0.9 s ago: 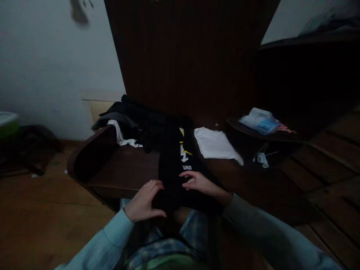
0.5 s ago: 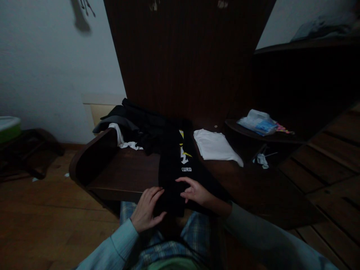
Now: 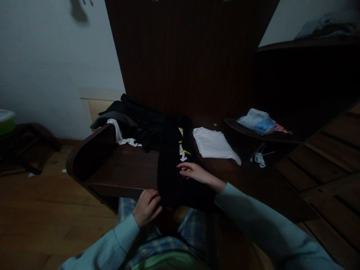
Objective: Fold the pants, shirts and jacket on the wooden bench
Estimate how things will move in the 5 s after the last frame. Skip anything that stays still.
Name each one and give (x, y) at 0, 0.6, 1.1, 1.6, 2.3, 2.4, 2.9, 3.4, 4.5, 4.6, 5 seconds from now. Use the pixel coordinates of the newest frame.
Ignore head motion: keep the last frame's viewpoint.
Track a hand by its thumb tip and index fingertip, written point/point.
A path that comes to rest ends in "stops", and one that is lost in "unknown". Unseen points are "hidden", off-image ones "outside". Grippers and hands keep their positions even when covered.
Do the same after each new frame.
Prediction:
black printed T-shirt: (175, 167) (175, 167) (177, 168) (178, 166) (178, 170) stops
left hand: (159, 203)/(161, 198) (155, 202)/(151, 208) (154, 192)/(150, 202) (174, 184)/(178, 182) (179, 166)/(187, 162) (182, 164)/(189, 163) (175, 163)/(181, 164) (175, 164)/(180, 164) (180, 191)/(182, 191) stops
right hand: (180, 174)/(176, 169) (177, 157)/(174, 152) (198, 146)/(197, 149) (192, 166)/(197, 164) (193, 193)/(200, 190) (198, 195)/(202, 193) (197, 184)/(197, 189) (202, 216)/(205, 203) (217, 218)/(207, 208) (216, 217)/(205, 209) (213, 215)/(206, 211)

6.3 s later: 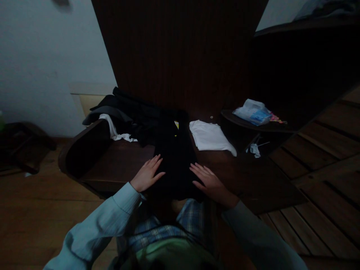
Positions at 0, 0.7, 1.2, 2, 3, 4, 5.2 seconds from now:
left hand: (164, 173)/(164, 159) (164, 174)/(163, 161) (179, 161)/(177, 149) (185, 174)/(184, 164) (187, 178)/(187, 165) unknown
right hand: (194, 182)/(189, 169) (185, 174)/(183, 161) (184, 174)/(183, 161) (191, 184)/(188, 173) (181, 140)/(186, 130) (184, 134)/(187, 135) (186, 130)/(185, 131)

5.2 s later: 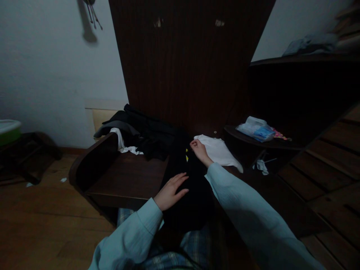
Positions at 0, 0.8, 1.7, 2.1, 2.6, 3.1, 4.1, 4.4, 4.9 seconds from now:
black printed T-shirt: (185, 181) (183, 185) (187, 200) (188, 171) (187, 170) (187, 176) stops
left hand: (187, 192)/(188, 179) (155, 213)/(155, 215) (173, 202)/(175, 204) (163, 161)/(168, 165) (165, 184)/(163, 176) (163, 199)/(166, 188) (171, 158)/(172, 153) (173, 161)/(173, 159) (174, 160)/(172, 160)
right hand: (191, 145)/(190, 145) (217, 227)/(213, 220) (217, 211)/(205, 205) (219, 168)/(210, 171) (208, 191)/(211, 186) (217, 196)/(216, 186) (207, 166)/(206, 166) stops

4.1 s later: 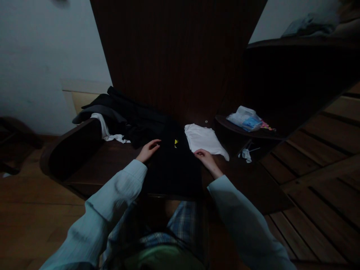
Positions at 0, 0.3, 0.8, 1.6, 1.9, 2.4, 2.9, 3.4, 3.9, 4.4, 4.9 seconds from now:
left hand: (160, 147)/(161, 142) (162, 149)/(161, 148) (163, 149)/(160, 149) (162, 147)/(159, 147) (162, 148)/(160, 148) (161, 147)/(160, 144) (157, 145)/(157, 140) (159, 150)/(155, 140) (150, 177)/(144, 159) (149, 193)/(158, 183) (140, 190)/(153, 182)
right hand: (195, 155)/(195, 155) (195, 154)/(195, 155) (195, 155)/(195, 157) (195, 154)/(195, 155) (193, 157)/(195, 155) (195, 154)/(197, 151) (194, 154)/(196, 150) (195, 155)/(199, 151) (197, 183)/(199, 172) (194, 186)/(189, 180) (203, 195)/(190, 186)

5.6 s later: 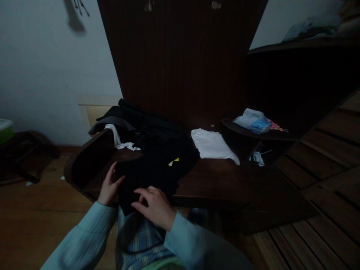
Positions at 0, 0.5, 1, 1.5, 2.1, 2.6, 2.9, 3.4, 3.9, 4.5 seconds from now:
black printed T-shirt: (156, 174) (148, 175) (157, 176) (158, 177) (161, 176) (160, 176) (160, 176) (162, 173) (159, 174) (159, 175)
left hand: (124, 174)/(118, 163) (113, 166)/(113, 159) (129, 164)/(128, 157) (150, 182)/(151, 169) (138, 176)/(139, 169) (126, 202)/(129, 180) (125, 196)/(133, 177) (123, 194)/(132, 176) (116, 192)/(128, 175) (134, 154)/(133, 153)
right hand: (137, 200)/(136, 192) (188, 164)/(191, 166) (206, 181)/(216, 189) (200, 177)/(202, 176) (203, 168)/(207, 170) (197, 167)/(199, 168) (193, 166)/(194, 161) (195, 165)/(197, 163) stops

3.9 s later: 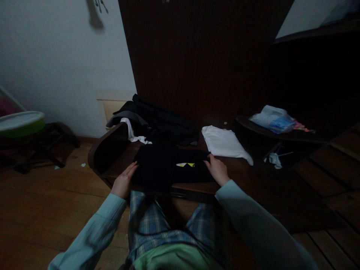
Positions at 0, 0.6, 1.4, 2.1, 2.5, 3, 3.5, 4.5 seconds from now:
black printed T-shirt: (169, 167) (169, 167) (170, 167) (173, 168) (181, 166) (176, 170) (171, 174) (174, 177)
left hand: (130, 179)/(140, 165) (147, 146)/(145, 146) (147, 143)/(144, 147) (152, 167)/(152, 156) (138, 158)/(140, 155) (142, 161)/(143, 159) (153, 170)/(155, 164) (152, 183)/(159, 178)
right hand: (205, 161)/(207, 159) (205, 161)/(208, 159) (208, 163)/(211, 162) (209, 160)/(214, 163) (221, 145)/(223, 142) (174, 148)/(169, 146) (159, 161)/(156, 154) (183, 189)/(185, 180)

